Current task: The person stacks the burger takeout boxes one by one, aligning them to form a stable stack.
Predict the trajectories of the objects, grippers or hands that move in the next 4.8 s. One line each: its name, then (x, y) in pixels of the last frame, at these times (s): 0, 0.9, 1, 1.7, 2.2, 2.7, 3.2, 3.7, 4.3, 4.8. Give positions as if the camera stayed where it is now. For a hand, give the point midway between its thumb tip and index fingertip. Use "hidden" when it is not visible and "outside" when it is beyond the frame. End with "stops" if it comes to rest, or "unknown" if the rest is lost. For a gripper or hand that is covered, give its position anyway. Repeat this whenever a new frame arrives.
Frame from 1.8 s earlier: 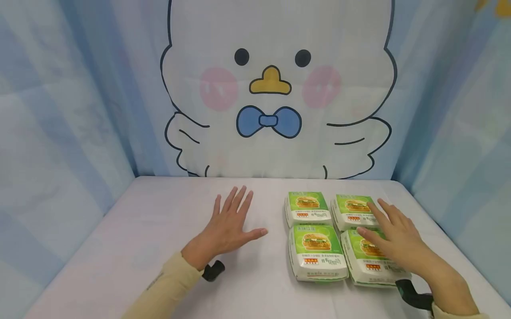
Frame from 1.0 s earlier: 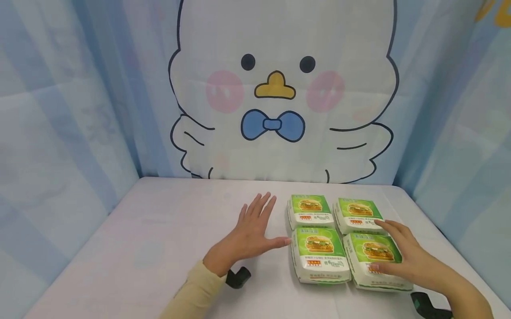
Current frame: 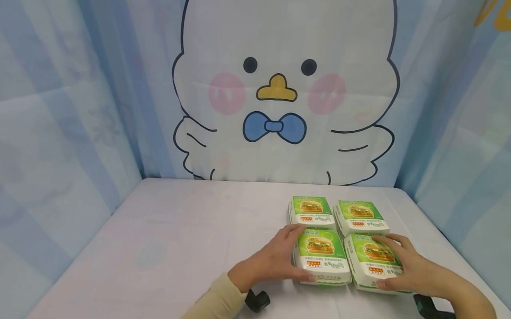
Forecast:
green and white burger box: (322, 256) (314, 250) (312, 246) (294, 232) (274, 226) (262, 225) (259, 236) (258, 237) (259, 239) (258, 244)
green and white burger box: (378, 263) (376, 263) (376, 262) (377, 260) (376, 259) (376, 258) (377, 255) (376, 252) (371, 245) (359, 237)
left hand: (313, 247) (303, 242) (300, 239) (284, 227) (264, 222) (254, 222) (252, 229) stops
right hand: (374, 253) (374, 256) (373, 256) (374, 254) (373, 253) (375, 251) (376, 248) (375, 246) (370, 239) (355, 229)

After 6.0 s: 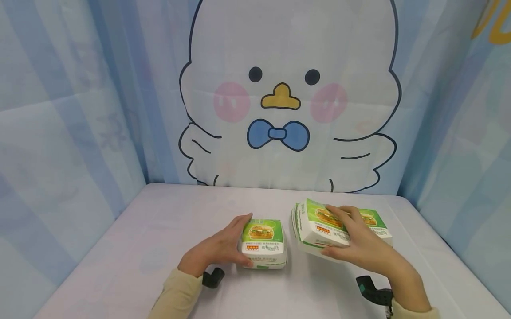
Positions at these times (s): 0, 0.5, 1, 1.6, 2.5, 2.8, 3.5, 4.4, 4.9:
green and white burger box: (324, 229) (315, 227) (299, 226) (282, 228) (267, 228) stops
left hand: (255, 236) (256, 234) (254, 233) (253, 233) (256, 233) (247, 228) (254, 221) stops
right hand: (322, 224) (314, 224) (298, 224) (283, 228) (274, 230) (275, 231) (302, 217) (343, 212) (354, 216)

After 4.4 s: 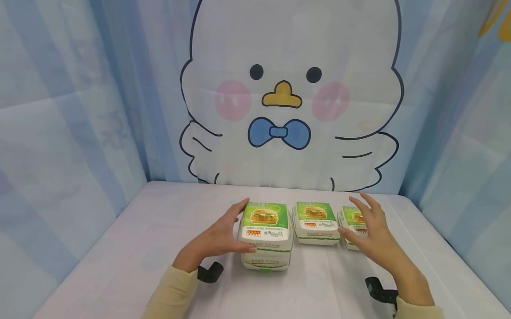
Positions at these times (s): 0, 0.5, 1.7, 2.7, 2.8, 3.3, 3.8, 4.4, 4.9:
green and white burger box: (364, 229) (364, 229) (370, 232) (370, 236) (370, 236) (371, 228) (365, 221) (358, 218) (347, 214)
right hand: (344, 212) (354, 215) (357, 232) (368, 234) (368, 233) (369, 227) (363, 221) (357, 217) (346, 215)

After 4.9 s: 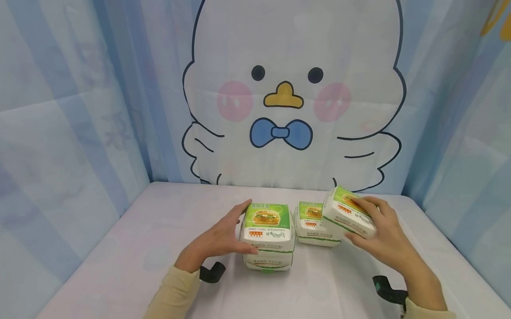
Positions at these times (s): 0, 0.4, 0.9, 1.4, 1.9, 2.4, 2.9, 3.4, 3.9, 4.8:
green and white burger box: (349, 214) (336, 213) (325, 208) (306, 203) (291, 204) (275, 205) (273, 207) stops
left hand: (257, 222) (257, 223) (258, 222) (260, 223) (260, 223) (261, 224) (264, 227) (254, 216) (254, 210) (256, 205)
right hand: (348, 216) (336, 215) (326, 210) (307, 205) (292, 206) (278, 209) (275, 213) (278, 212) (290, 209) (317, 210)

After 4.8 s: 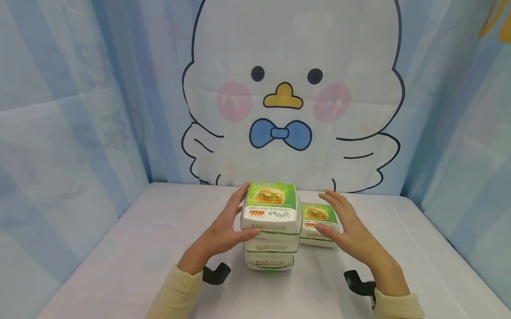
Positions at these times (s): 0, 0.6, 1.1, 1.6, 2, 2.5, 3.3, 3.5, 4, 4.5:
green and white burger box: (318, 225) (318, 225) (320, 222) (323, 224) (323, 225) (324, 227) (325, 226) (324, 224) (326, 217) (329, 208)
right hand: (317, 209) (319, 213) (316, 220) (317, 225) (319, 226) (320, 228) (320, 227) (321, 225) (324, 221) (330, 213)

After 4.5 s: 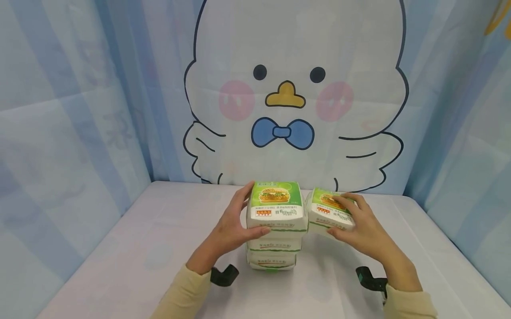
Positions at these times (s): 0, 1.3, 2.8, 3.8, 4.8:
green and white burger box: (331, 212) (338, 187) (313, 174) (288, 175) (286, 177)
right hand: (332, 213) (341, 187) (315, 174) (290, 178) (292, 182)

